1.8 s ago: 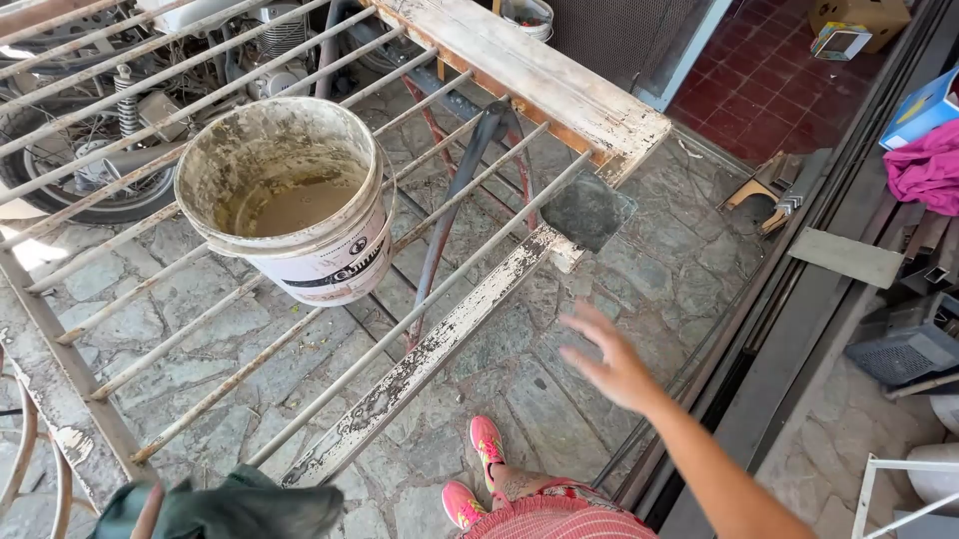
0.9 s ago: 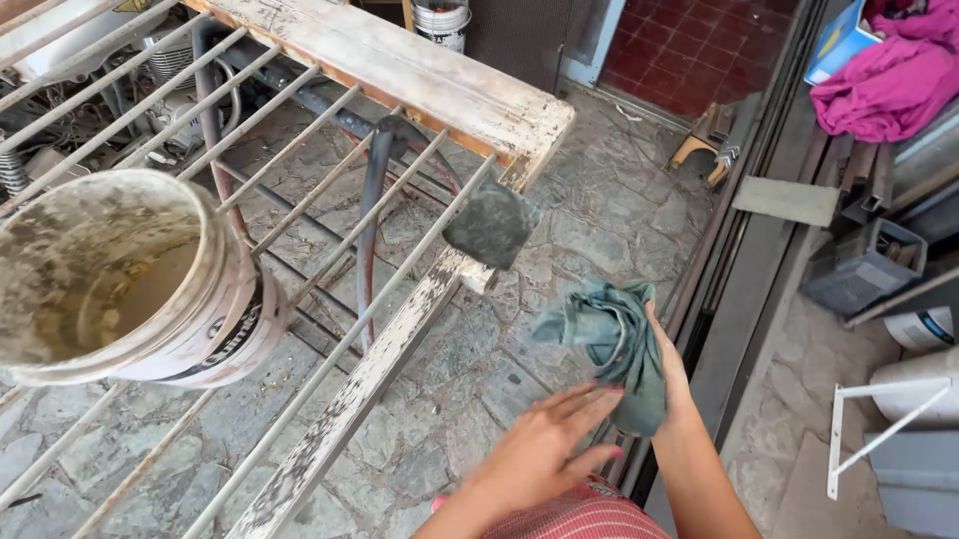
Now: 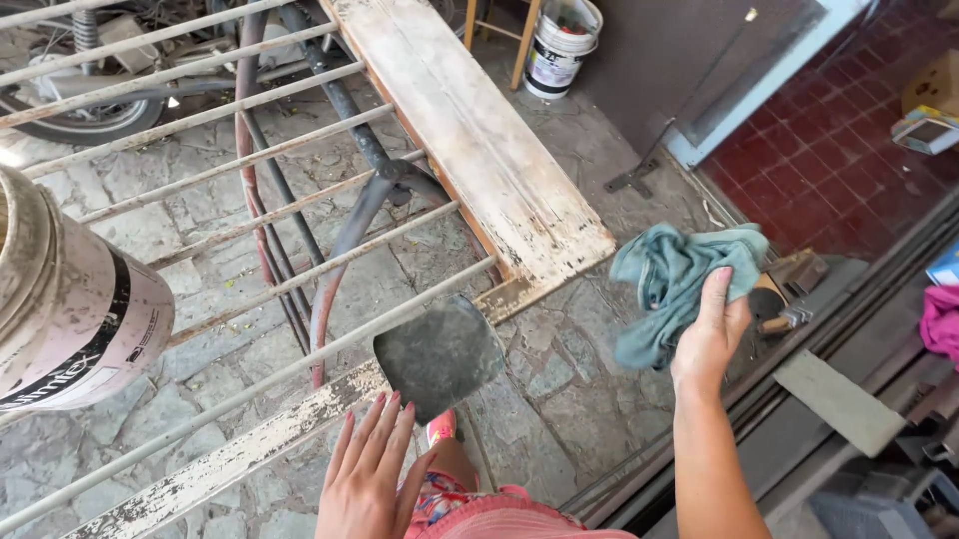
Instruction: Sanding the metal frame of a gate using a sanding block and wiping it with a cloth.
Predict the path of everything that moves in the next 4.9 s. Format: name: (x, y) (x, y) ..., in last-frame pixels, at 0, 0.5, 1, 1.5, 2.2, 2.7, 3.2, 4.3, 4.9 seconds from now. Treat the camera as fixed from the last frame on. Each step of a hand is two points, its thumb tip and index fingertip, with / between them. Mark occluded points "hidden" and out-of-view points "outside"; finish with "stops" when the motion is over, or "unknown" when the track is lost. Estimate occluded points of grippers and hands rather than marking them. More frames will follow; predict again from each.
green cloth rag: (677, 284) (560, 265) (568, 281) (552, 272) (543, 270) (533, 265) (531, 268) (539, 268) (527, 273)
dark gray sanding pad: (439, 356) (404, 397) (400, 391) (421, 414) (320, 466) (407, 418) (387, 413) (311, 455) (453, 369)
left hand: (436, 461)/(409, 411) (460, 418)/(426, 365) (516, 387)/(410, 334) (519, 378)/(403, 360) (419, 399)/(308, 401) (497, 391)/(375, 359) (488, 400)/(374, 356) (442, 391)/(311, 381) (550, 376)/(443, 326)
right hand: (726, 279)/(707, 266) (548, 234)/(568, 246) (543, 245)/(570, 268) (528, 246)/(549, 255) (521, 243)/(536, 246) (515, 238)/(524, 239) (516, 239)/(522, 242) (519, 240)/(528, 247) (509, 245)/(522, 251)

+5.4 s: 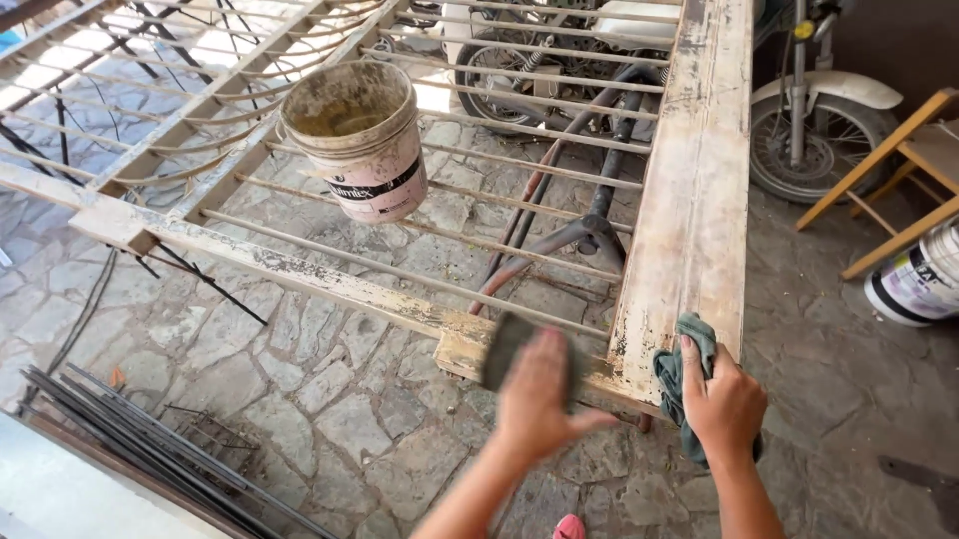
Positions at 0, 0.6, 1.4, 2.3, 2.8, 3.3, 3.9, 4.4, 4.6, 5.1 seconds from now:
dark gray sanding pad: (532, 361) (395, 301) (490, 351) (504, 361) (524, 362) (546, 365) (490, 352) (411, 308) (500, 345) (507, 358)
left hand: (602, 405)/(539, 325) (488, 323)/(427, 272) (563, 337)/(506, 311) (560, 359)/(515, 324) (569, 383)/(538, 325) (584, 391)/(563, 336) (570, 389)/(523, 317) (485, 298)/(426, 271) (554, 348)/(498, 296) (558, 388)/(512, 308)

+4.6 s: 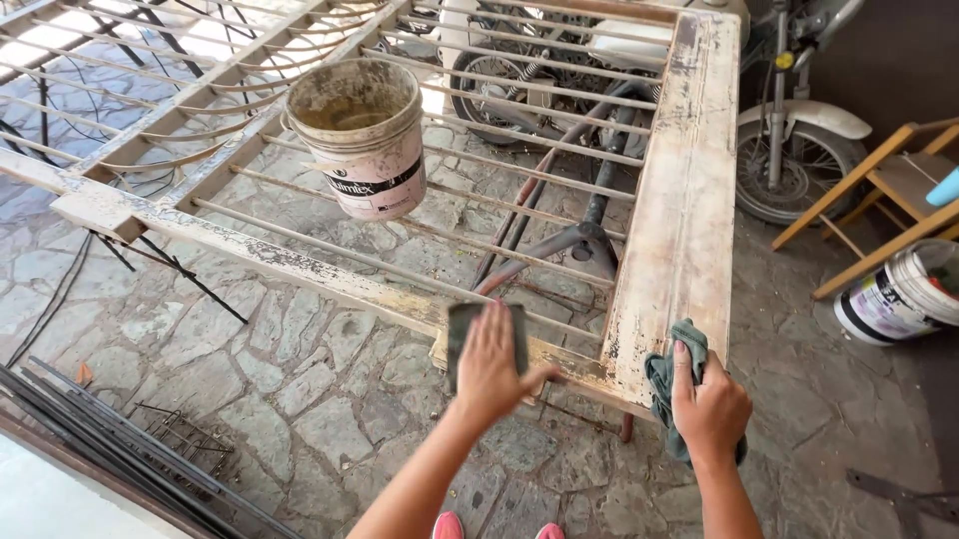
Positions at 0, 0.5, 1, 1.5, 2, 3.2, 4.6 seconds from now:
dark gray sanding pad: (487, 344) (493, 357) (433, 332) (518, 357) (579, 381) (419, 322) (483, 322)
left hand: (540, 348)/(487, 295) (543, 388)/(500, 308) (509, 373)/(467, 298) (578, 424)/(548, 329) (640, 458)/(607, 353) (494, 309)/(447, 276) (563, 330)/(517, 282)
right hand: (682, 349)/(690, 367) (682, 348)/(689, 365) (684, 351)/(692, 365) (677, 344)/(690, 374) (675, 341)/(688, 369) (664, 343)/(679, 370) (676, 343)/(689, 371)

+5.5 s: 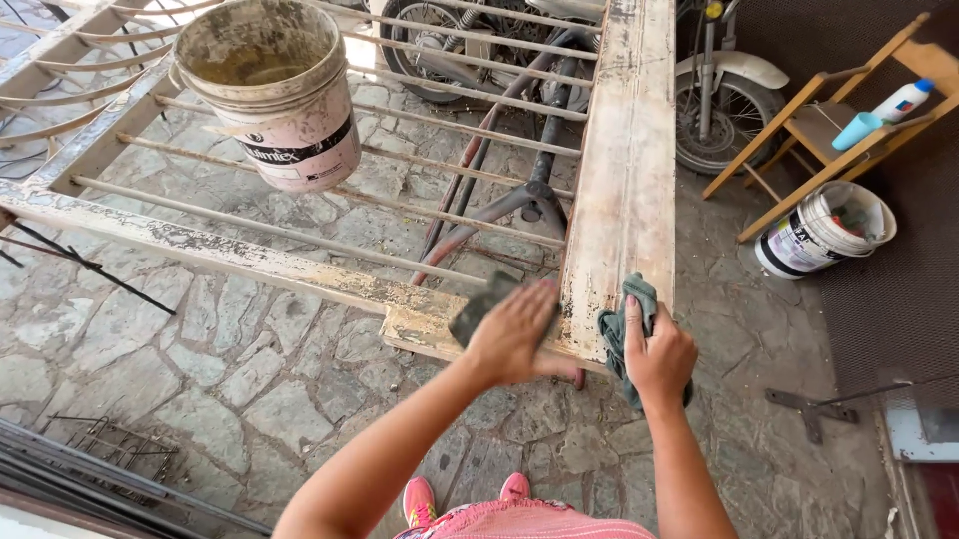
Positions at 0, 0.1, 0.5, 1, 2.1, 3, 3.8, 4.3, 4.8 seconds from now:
green cloth rag: (629, 332) (631, 332) (628, 326) (619, 317) (619, 318) (613, 314) stops
dark gray sanding pad: (499, 313) (492, 326) (498, 326) (506, 316) (529, 300) (517, 326) (516, 311) (517, 312) (517, 290)
left hand: (570, 373)/(548, 292) (552, 399)/(542, 308) (556, 406)/(550, 307) (595, 381)/(558, 286) (602, 376)/(563, 263) (603, 384)/(552, 277) (580, 393)/(553, 274) (605, 371)/(553, 280) (596, 339)/(552, 255)
right hand: (626, 298)/(638, 326) (627, 298)/(638, 326) (625, 296)/(637, 322) (622, 291)/(632, 317) (613, 293)/(627, 317) (605, 298)/(622, 315) stops

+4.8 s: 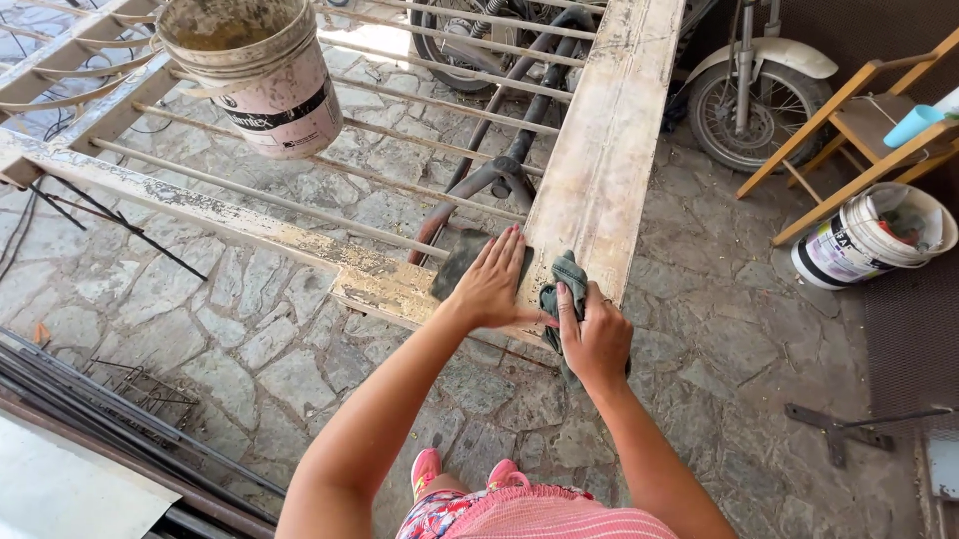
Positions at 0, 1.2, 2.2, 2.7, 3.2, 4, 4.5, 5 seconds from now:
green cloth rag: (563, 304) (572, 309) (590, 319) (595, 317) (595, 323) (595, 325) (585, 324) (583, 324)
dark gray sanding pad: (479, 269) (475, 304) (379, 275) (390, 294) (402, 301) (304, 252) (310, 266) (346, 283)
left hand: (554, 324)/(521, 237) (543, 381)/(524, 278) (457, 308)/(415, 240) (460, 347)/(429, 262) (472, 360)/(441, 271) (391, 233)/(332, 205) (382, 238)/(311, 219) (435, 293)/(371, 236)
right hand: (557, 287)/(575, 303) (570, 282)/(584, 303) (591, 287)/(604, 311) (599, 283)/(612, 308) (597, 289)/(610, 314) (597, 289)/(608, 312) (587, 295)/(598, 303) (587, 294)/(596, 299)

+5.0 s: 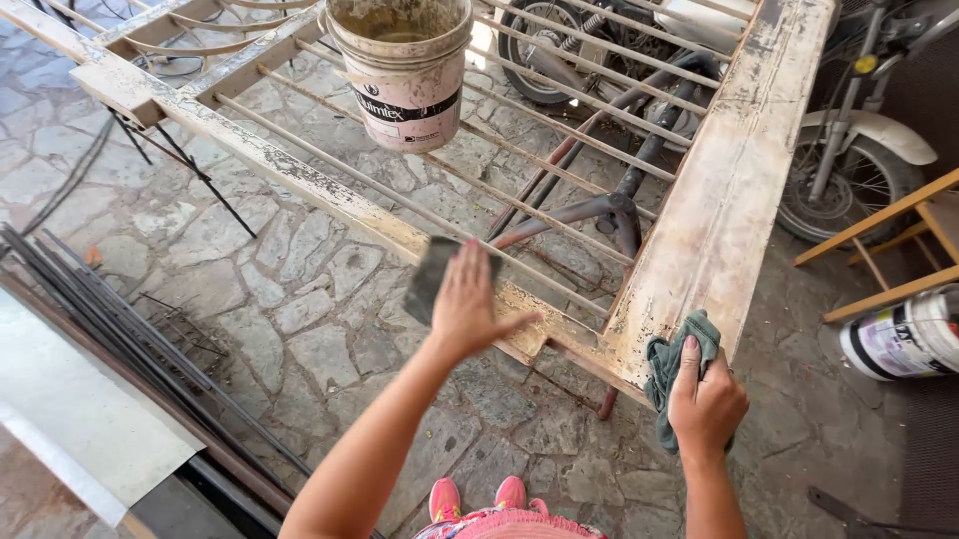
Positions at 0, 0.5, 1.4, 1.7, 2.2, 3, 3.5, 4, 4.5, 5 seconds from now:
green cloth rag: (680, 371) (680, 367) (678, 363) (678, 361) (679, 363) (675, 356) (671, 351) (669, 347) (672, 347) (678, 355)
dark gray sanding pad: (451, 281) (474, 305) (489, 289) (473, 271) (497, 280) (489, 287) (535, 299) (462, 273) (511, 279) (568, 317)
left hand: (537, 310)/(480, 241) (514, 301)/(472, 248) (540, 292)/(514, 253) (523, 269)/(493, 231) (544, 273)/(513, 240) (537, 279)/(498, 247) (571, 282)/(531, 249) (521, 270)/(480, 237) (556, 277)/(520, 242) (603, 327)/(584, 275)
right hand: (694, 343)/(696, 349) (690, 338)/(692, 345) (681, 334)/(689, 354) (682, 334)/(690, 353) (683, 335)/(688, 354) (676, 330)/(683, 349) (672, 326)/(680, 342) (670, 325)/(675, 340) (672, 327)/(677, 342) (682, 327)/(689, 346)

